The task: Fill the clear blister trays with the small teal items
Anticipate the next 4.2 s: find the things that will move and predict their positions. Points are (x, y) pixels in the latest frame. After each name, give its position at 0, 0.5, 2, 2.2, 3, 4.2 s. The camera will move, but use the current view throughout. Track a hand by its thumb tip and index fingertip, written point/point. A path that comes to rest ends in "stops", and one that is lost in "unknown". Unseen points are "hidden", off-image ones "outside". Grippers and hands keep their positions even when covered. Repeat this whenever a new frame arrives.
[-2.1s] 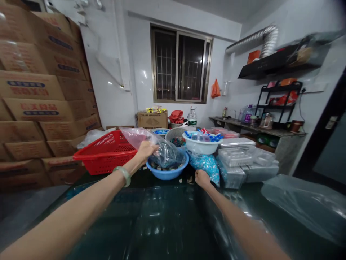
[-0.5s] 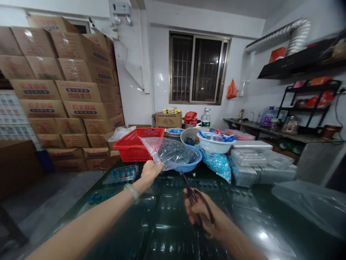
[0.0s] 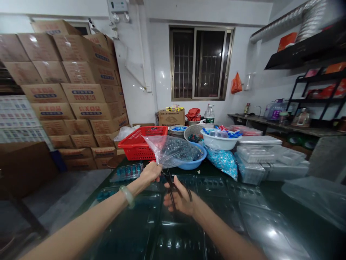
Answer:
black scissors: (173, 188) (168, 179) (161, 167) (159, 162) (151, 168) (150, 161)
left hand: (163, 167)/(162, 169) (161, 170)/(162, 172) (159, 160)/(160, 161) (154, 161)/(156, 167) unknown
right hand: (177, 177)/(166, 186) (175, 167)/(163, 179) (162, 155)/(159, 170) (160, 150)/(158, 163) (155, 155)/(147, 171) (152, 148)/(146, 162)

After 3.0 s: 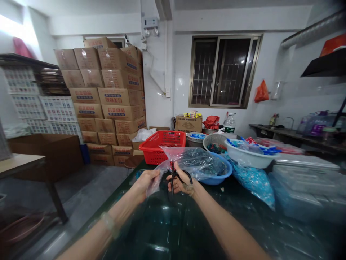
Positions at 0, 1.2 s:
black scissors: (174, 176) (172, 167)
right hand: (179, 162)/(170, 178) (175, 154)/(168, 169)

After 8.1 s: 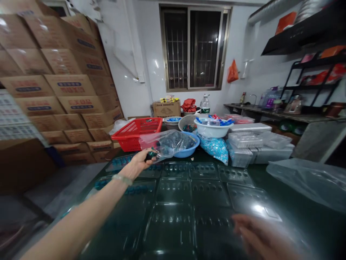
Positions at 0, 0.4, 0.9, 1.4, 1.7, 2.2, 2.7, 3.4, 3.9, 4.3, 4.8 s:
handful of small teal items: (151, 155) (128, 251) outside outside outside outside outside outside outside outside outside
small teal item: hidden hidden hidden (128, 255) outside (160, 192) (163, 187) (161, 185) (153, 191) stops
left hand: (155, 146)/(159, 147) (138, 231)/(138, 228) (133, 242)/(134, 243) (124, 255)/(125, 249) outside/(122, 253) (115, 257)/(117, 252) outside/(118, 258) outside/(117, 259) outside/(131, 259) outside/(130, 254) outside/(133, 255)
right hand: (239, 226)/(231, 220) (151, 252)/(142, 231) outside (137, 253)/(138, 252) outside (162, 193)/(164, 192) (163, 184)/(167, 185) (162, 185)/(163, 184) outside/(110, 259) (136, 253)/(134, 257) (134, 256)/(131, 257)

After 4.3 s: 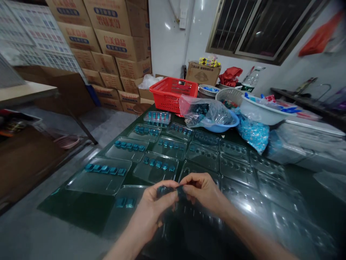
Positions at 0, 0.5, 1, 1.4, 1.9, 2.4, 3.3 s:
handful of small teal items: (165, 192) (166, 192) (167, 199) (169, 201) (166, 204) (169, 197) (171, 197)
left hand: (175, 193)/(177, 185) (177, 191)/(177, 187) (177, 195)/(181, 195) (181, 196)/(183, 209) (177, 192)/(174, 199) (175, 186)/(175, 188) (181, 180)/(183, 185)
right hand: (184, 187)/(181, 188) (184, 188)/(180, 188) (183, 195)/(180, 192) (189, 195)/(189, 191) (293, 151)/(304, 143) (274, 71)/(274, 64) (201, 140)/(198, 138)

